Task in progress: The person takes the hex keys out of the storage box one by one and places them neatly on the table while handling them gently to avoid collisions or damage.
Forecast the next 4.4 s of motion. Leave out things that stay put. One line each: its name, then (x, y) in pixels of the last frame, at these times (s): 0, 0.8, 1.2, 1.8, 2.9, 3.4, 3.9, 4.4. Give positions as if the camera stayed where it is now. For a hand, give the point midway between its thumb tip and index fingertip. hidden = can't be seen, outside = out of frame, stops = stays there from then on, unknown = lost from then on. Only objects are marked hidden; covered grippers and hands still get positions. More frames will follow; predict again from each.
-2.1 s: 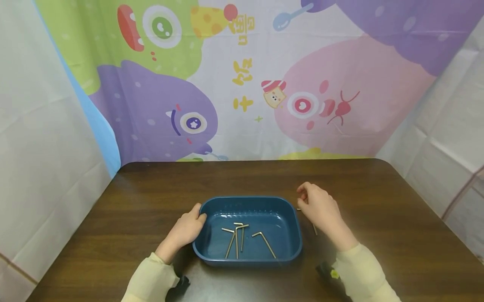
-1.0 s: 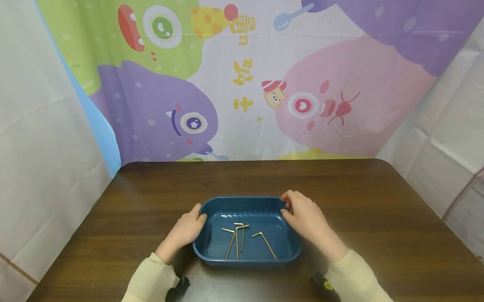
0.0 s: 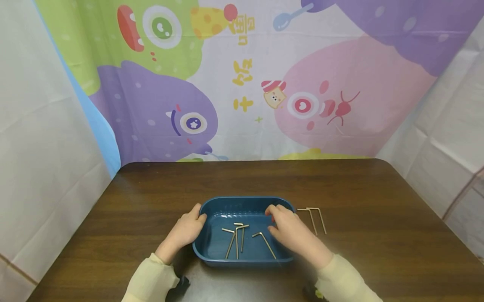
L-shaped metal hex key: (266, 242) (266, 242) (266, 242) (268, 239) (268, 239) (268, 236) (268, 233) (268, 231)
right hand: (263, 218) (259, 231) (259, 234) (262, 232) (264, 230) (263, 230) (263, 227) (263, 225)

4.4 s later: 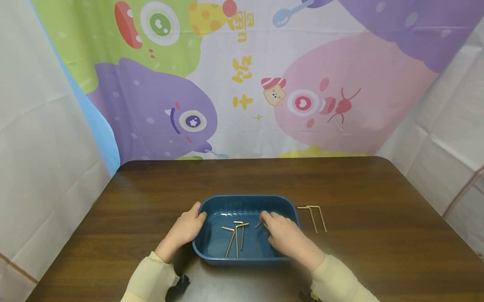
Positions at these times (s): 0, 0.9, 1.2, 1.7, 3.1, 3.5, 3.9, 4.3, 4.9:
L-shaped metal hex key: (268, 229) (270, 224) (270, 223) (271, 219) (277, 215) (278, 213) (280, 213) (284, 212) (289, 208)
right hand: (263, 223) (264, 219) (265, 218) (267, 215) (270, 208) (272, 208) (273, 207) (276, 205) (281, 201)

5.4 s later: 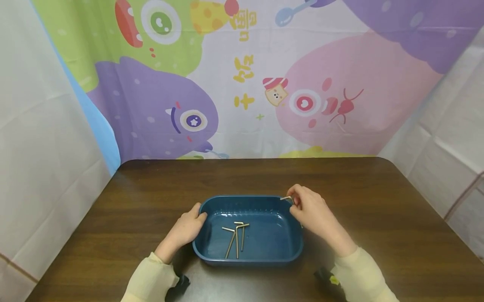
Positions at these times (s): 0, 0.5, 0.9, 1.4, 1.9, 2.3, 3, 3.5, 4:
L-shaped metal hex key: (295, 206) (301, 202) (307, 201) (316, 201) (320, 204) (323, 205) (327, 210) (329, 213) (331, 215)
right hand: (286, 198) (294, 195) (299, 195) (307, 193) (312, 196) (315, 196) (320, 202) (322, 205) (324, 207)

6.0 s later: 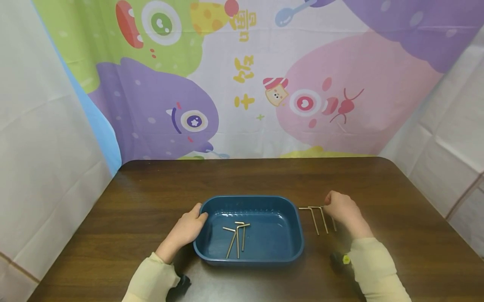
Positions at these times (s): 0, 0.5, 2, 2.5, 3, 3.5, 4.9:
L-shaped metal hex key: (244, 232) (244, 232) (244, 232) (244, 232) (244, 232) (244, 232) (263, 228)
right hand: (320, 203) (312, 199) (274, 209) (261, 214) (248, 223) (242, 233) (267, 228)

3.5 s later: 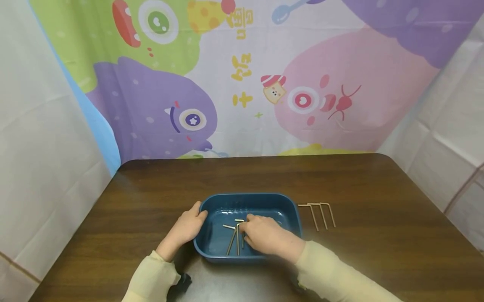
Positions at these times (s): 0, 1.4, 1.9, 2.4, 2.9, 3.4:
L-shaped metal hex key: (244, 232) (263, 225) (263, 218) (270, 213) (280, 204) (311, 184)
right hand: (242, 231) (267, 226) (270, 220) (271, 215) (277, 206) (306, 189)

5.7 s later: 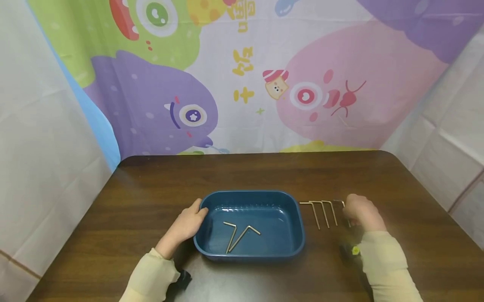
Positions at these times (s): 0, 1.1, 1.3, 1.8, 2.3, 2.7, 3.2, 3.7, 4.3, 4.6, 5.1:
right hand: (343, 213) (339, 211) (335, 204) (325, 190) (317, 185) (316, 185) (315, 185) (315, 186) (314, 185) (310, 186) (286, 194)

